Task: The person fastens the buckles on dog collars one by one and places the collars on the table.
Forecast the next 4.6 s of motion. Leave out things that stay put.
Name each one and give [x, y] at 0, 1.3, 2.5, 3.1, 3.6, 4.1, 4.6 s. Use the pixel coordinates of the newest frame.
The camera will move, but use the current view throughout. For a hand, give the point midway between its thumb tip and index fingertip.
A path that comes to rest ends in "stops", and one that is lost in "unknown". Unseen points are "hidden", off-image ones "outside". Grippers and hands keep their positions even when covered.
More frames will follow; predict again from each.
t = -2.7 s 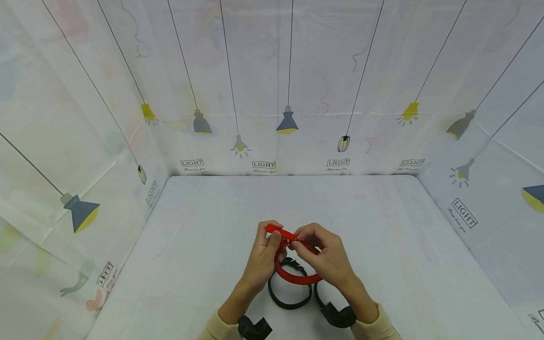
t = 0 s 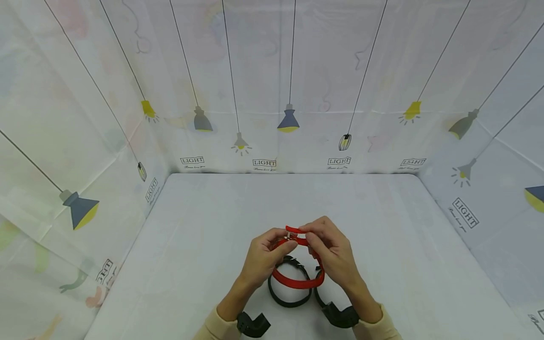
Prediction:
left hand: [301, 239] [302, 240] [288, 229] [279, 225] [284, 226] [296, 236] [303, 243]
right hand: [310, 233] [306, 242] [304, 238] [302, 236] [301, 241] [307, 235] [311, 229]

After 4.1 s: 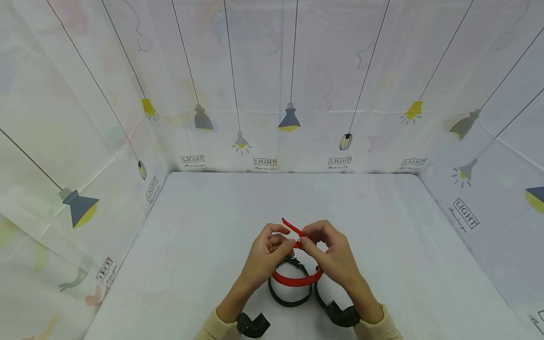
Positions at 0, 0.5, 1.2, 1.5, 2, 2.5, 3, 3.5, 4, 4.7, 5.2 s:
left hand: [297, 235] [304, 243] [305, 242] [307, 242] [300, 239] [293, 235] [296, 238] [300, 239] stops

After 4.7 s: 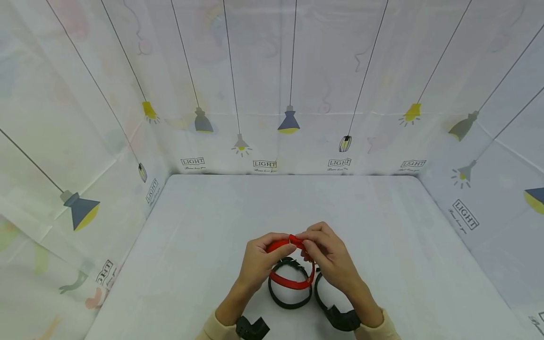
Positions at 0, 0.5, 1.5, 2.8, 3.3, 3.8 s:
red dog collar: [292, 263] [291, 264] [289, 260] [241, 258] [239, 274] [241, 280]
left hand: [300, 241] [300, 243] [296, 236] [242, 237] [235, 259] [237, 265]
right hand: [307, 241] [309, 244] [307, 243] [259, 240] [253, 258] [254, 261]

